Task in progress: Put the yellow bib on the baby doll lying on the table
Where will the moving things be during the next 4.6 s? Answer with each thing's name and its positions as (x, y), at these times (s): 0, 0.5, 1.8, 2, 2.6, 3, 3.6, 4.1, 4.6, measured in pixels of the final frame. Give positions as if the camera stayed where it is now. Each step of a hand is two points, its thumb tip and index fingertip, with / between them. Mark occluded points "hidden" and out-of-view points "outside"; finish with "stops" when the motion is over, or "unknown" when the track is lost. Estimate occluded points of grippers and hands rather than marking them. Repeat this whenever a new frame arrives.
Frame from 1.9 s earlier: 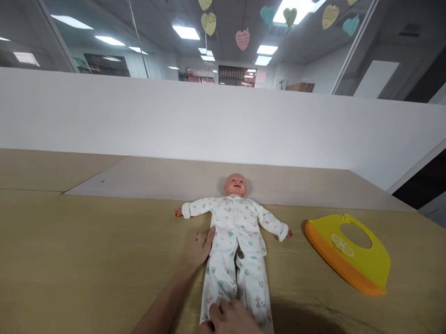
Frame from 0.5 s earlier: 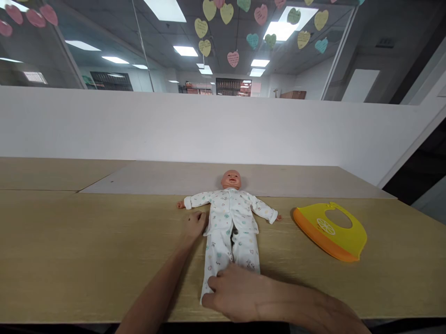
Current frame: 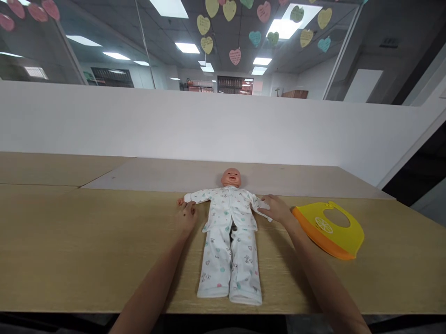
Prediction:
left hand: (193, 209)/(194, 204) (197, 210)/(201, 207) (206, 211)/(211, 211) stops

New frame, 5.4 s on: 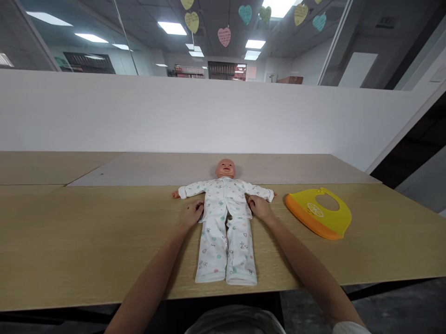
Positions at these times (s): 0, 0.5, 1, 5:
yellow bib with orange pocket: (318, 213) (318, 213) (318, 213) (238, 225)
left hand: (202, 205)/(206, 205) (202, 205)/(206, 205) (202, 205)/(206, 206) (199, 211)/(216, 204)
right hand: (252, 202)/(248, 204) (252, 202)/(248, 204) (252, 202)/(248, 204) (248, 168)/(251, 167)

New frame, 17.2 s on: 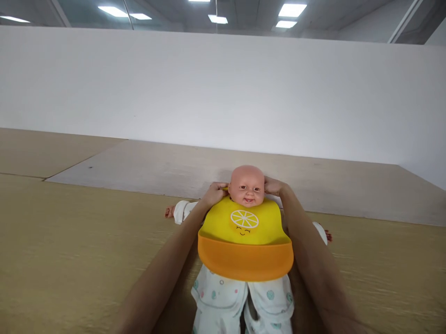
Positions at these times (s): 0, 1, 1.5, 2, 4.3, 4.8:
yellow bib with orange pocket: (245, 232) (243, 227) (242, 225) (241, 224) (243, 218) (243, 218)
baby doll in white pajamas: (245, 281) (244, 270) (242, 268) stops
left hand: (229, 194)/(235, 194) (227, 191)/(229, 194) (227, 192)/(228, 192) (223, 187)/(221, 182) (164, 207)/(165, 203) (164, 207)/(166, 204)
right hand: (255, 193)/(250, 189) (247, 182)/(250, 185) (258, 190)/(251, 191) (261, 190)/(256, 189) (337, 225)/(334, 228) (333, 224)/(330, 228)

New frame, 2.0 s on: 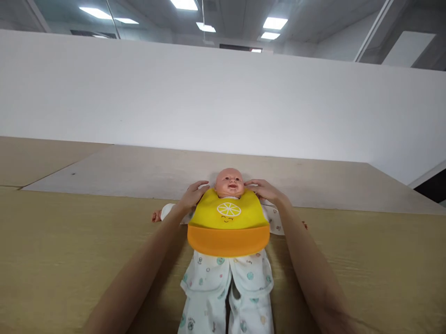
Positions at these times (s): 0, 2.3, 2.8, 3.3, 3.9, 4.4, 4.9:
left hand: (211, 187)/(210, 184) (153, 210)/(154, 206) (153, 209)/(155, 207) (154, 211)/(156, 210) (152, 211)/(154, 210) (154, 213)/(157, 212) (155, 213)/(157, 212)
right hand: (246, 189)/(243, 188) (313, 216)/(311, 220) (310, 216)/(308, 220) (306, 216)/(303, 220) (304, 215)/(302, 223) (301, 216)/(301, 223) (300, 216)/(300, 222)

